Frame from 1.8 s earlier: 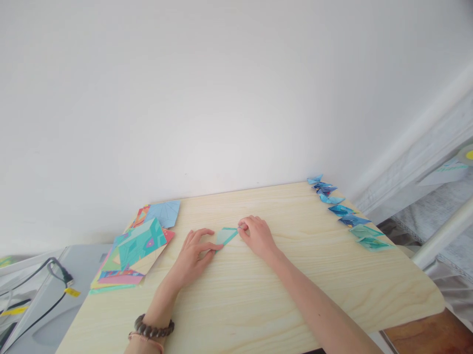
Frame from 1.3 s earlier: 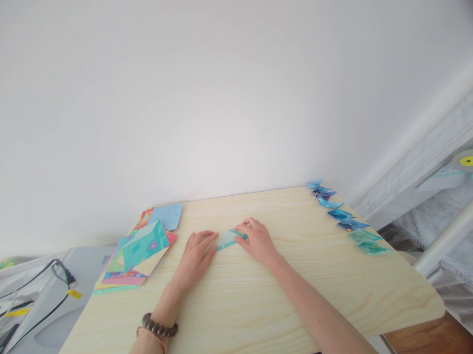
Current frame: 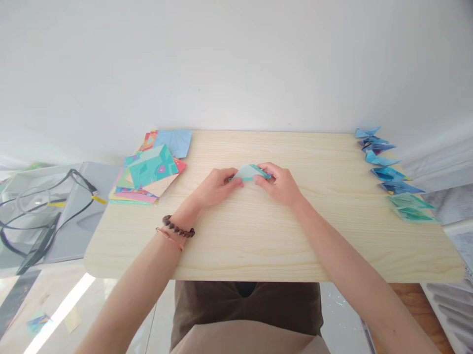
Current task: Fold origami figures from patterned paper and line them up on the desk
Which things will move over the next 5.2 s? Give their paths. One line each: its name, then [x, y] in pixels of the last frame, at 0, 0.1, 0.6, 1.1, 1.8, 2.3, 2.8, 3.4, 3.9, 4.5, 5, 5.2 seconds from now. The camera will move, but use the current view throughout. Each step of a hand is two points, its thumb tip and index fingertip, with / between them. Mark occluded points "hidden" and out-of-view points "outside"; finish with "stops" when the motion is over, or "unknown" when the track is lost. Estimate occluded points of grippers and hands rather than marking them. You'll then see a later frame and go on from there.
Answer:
left hand: [242, 179]/[241, 185] [240, 183]/[240, 187] [241, 179]/[237, 186] [238, 177]/[239, 181] [238, 178]/[236, 184] [238, 177]/[235, 184] [236, 179]/[233, 185] [237, 180]/[235, 184] [237, 182]/[234, 185] [241, 182]/[244, 176] [239, 174]/[240, 164] [241, 178]/[241, 171]
right hand: [256, 178]/[254, 172] [255, 181]/[253, 179] [258, 180]/[254, 172] [257, 176]/[255, 175] [257, 176]/[254, 176] [256, 176]/[254, 175] [256, 178]/[255, 180] [257, 178]/[255, 178] [254, 178]/[253, 170] [256, 183]/[250, 175] [253, 185]/[249, 174] [255, 181]/[252, 182]

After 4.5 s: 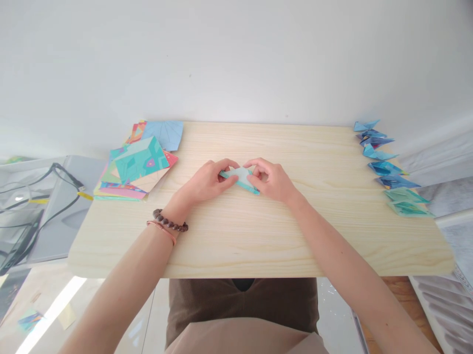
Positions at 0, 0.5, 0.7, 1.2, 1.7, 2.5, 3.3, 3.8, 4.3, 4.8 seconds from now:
teal and white folded origami paper: [242, 177] [241, 174] [243, 177] [237, 166] [237, 172] [231, 167] [230, 166] [232, 169] stops
left hand: [237, 178]/[239, 171] [234, 168]/[235, 159] [236, 173]/[236, 166] [231, 172]/[231, 167] [235, 174]/[237, 172] [237, 171]/[238, 166] [239, 169]/[238, 170] [238, 172]/[241, 169] [238, 177]/[242, 174] [238, 174]/[238, 166]

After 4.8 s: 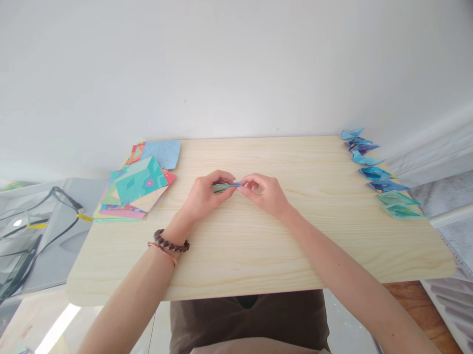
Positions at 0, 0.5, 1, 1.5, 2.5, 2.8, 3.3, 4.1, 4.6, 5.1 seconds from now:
left hand: [234, 189]/[235, 181] [235, 189]/[235, 185] [235, 190]/[236, 185] [234, 191]/[237, 184] [235, 188]/[238, 187] [235, 187]/[235, 184] [237, 188]/[236, 191] stops

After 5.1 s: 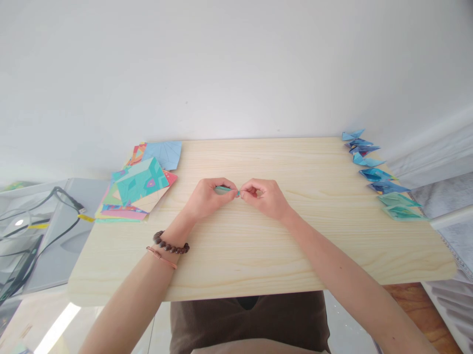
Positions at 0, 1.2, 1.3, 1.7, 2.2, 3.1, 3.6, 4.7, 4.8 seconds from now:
teal and white folded origami paper: [226, 191] [237, 184] [235, 184] [239, 183] [242, 184] [244, 183] [246, 184] [248, 187] [247, 188]
left hand: [236, 192]/[236, 194] [234, 188]/[236, 183] [235, 188]/[234, 179] [233, 181]/[227, 172] [233, 184]/[227, 180] [231, 183]/[227, 177] [230, 184]/[227, 178] [229, 185]/[230, 182] [228, 185]/[230, 183]
right hand: [245, 194]/[243, 197] [249, 186]/[244, 171] [248, 186]/[243, 179] [246, 189]/[243, 185] [243, 194]/[243, 186] [249, 188]/[244, 186] [251, 189]/[241, 184] stops

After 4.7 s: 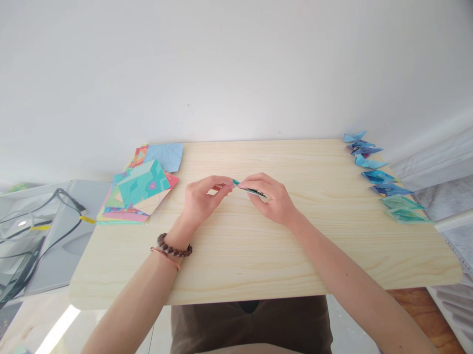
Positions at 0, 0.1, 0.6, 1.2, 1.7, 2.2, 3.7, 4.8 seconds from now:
teal and white folded origami paper: [249, 190] [249, 190] [248, 191] [251, 188] [251, 184] [251, 185] [240, 183] [243, 190]
left hand: [230, 188]/[231, 184] [230, 188]/[231, 185] [230, 188]/[234, 188] [235, 188]/[232, 183] [233, 190]/[235, 184] [228, 186]/[232, 185] [225, 179]/[223, 178] [225, 199]/[232, 188]
right hand: [254, 194]/[240, 188] [255, 194]/[240, 188] [255, 195]/[239, 190] [252, 193]/[244, 183] [249, 195]/[247, 182] [261, 178]/[250, 170] [259, 179]/[256, 183] [255, 183]/[254, 183]

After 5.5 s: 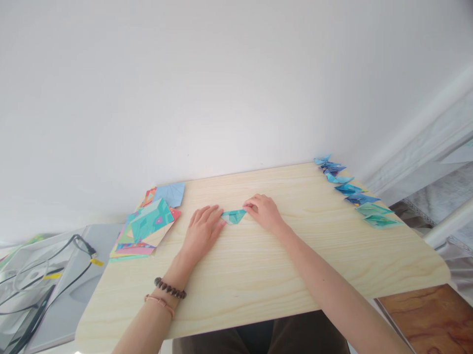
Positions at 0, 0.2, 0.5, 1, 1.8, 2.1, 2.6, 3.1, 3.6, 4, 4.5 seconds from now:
teal and white folded origami paper: [234, 216] [238, 215] [239, 214] [239, 215] [236, 207] [234, 201] [226, 205] [230, 208] [231, 207] [237, 211] [230, 213]
left hand: [224, 223]/[225, 210] [230, 217]/[232, 206] [232, 212]/[233, 205] [230, 215]/[228, 214] [222, 209]/[218, 206] [221, 202]/[222, 196] [227, 206]/[228, 195] [230, 212]/[232, 198] [233, 212]/[235, 201] [235, 213]/[236, 199] [229, 213]/[228, 200]
right hand: [246, 208]/[245, 208] [242, 212]/[244, 208] [242, 214]/[242, 209] [240, 213]/[241, 212] [248, 202]/[247, 211] [248, 202]/[243, 207] [239, 214]/[237, 217] [242, 214]/[235, 206] [239, 213]/[235, 210] [242, 211]/[238, 203] [240, 215]/[231, 205]

